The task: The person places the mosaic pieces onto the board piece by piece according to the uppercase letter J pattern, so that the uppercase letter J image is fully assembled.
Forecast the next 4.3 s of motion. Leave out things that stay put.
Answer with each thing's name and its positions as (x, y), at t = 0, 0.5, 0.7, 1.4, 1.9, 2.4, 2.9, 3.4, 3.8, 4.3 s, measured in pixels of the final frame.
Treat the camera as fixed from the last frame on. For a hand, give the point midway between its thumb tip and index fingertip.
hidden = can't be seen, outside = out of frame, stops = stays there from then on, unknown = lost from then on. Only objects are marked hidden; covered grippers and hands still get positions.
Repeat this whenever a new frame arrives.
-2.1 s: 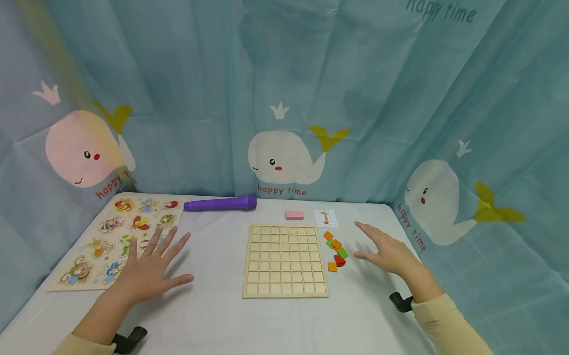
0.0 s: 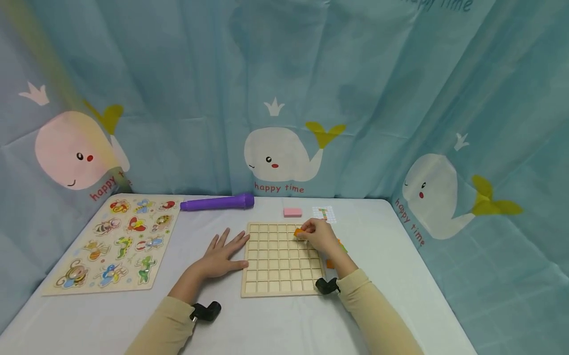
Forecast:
orange square tile: (299, 233) (277, 234) (273, 233) stops
orange square tile: (335, 241) (335, 241) (335, 241) (335, 241) (335, 241) (335, 241) (335, 241) (336, 240) (330, 235) (308, 235)
right hand: (293, 234) (272, 233) (268, 233) (276, 230) (297, 231) (314, 231) (328, 235) (330, 243) (325, 238) (304, 234)

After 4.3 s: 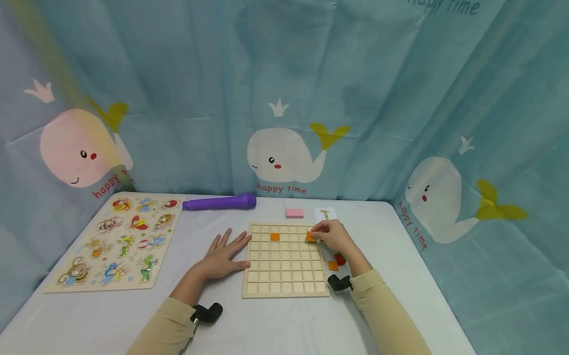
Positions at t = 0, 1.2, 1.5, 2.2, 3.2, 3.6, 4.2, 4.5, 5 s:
orange square tile: (310, 237) (294, 237) stops
green square tile: hidden hidden hidden hidden (332, 242) (324, 238) (303, 231) (294, 232) (286, 233)
right hand: (306, 235) (288, 236) (291, 233) (309, 233) (327, 244) (319, 240) (299, 232) (289, 231) (281, 233)

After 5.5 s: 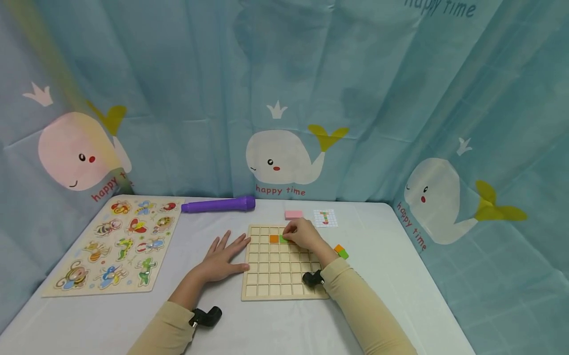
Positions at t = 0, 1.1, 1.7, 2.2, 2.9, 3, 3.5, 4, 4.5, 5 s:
orange square tile: (339, 248) (339, 248) (339, 248) (339, 248) (338, 251) (337, 251) (337, 249) (333, 238) (313, 235) (297, 240)
right hand: (277, 237) (299, 232) (318, 236) (331, 243) (333, 251) (333, 251) (334, 247) (329, 235) (308, 235) (289, 240)

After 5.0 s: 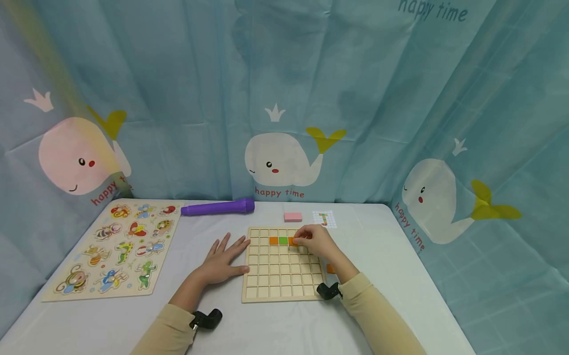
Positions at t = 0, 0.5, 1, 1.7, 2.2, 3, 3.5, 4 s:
orange square tile: (296, 242) (285, 247) stops
right hand: (288, 241) (280, 245) (277, 249) (295, 240) (314, 240) (332, 253) (334, 257) (333, 249)

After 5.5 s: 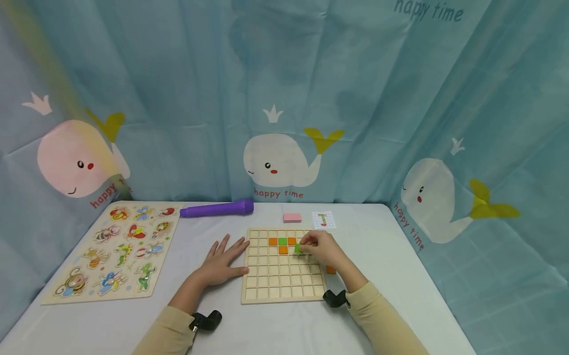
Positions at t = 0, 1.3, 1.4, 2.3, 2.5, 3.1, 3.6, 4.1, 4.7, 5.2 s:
green square tile: (299, 249) (283, 259) stops
orange square tile: (331, 269) (331, 269) (331, 269) (331, 269) (331, 269) (332, 267) (321, 262) (298, 264) (284, 270) (284, 269)
right hand: (294, 249) (278, 260) (278, 260) (311, 252) (317, 256) (324, 272) (313, 262) (293, 264) (278, 269) (285, 261)

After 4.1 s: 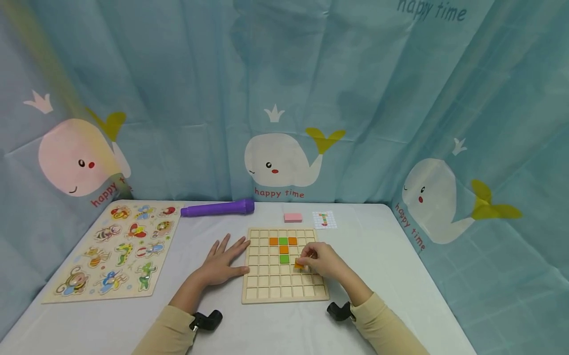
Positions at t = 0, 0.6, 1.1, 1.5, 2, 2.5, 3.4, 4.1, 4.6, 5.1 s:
orange square tile: (299, 264) (285, 270) stops
red quarter-circle tile: (338, 262) (338, 262) (338, 262) (338, 262) (338, 262) (339, 263) (327, 252) (294, 268) (285, 280) (285, 280)
right hand: (294, 264) (279, 269) (286, 261) (310, 257) (329, 257) (330, 262) (316, 256) (290, 269) (279, 280) (289, 269)

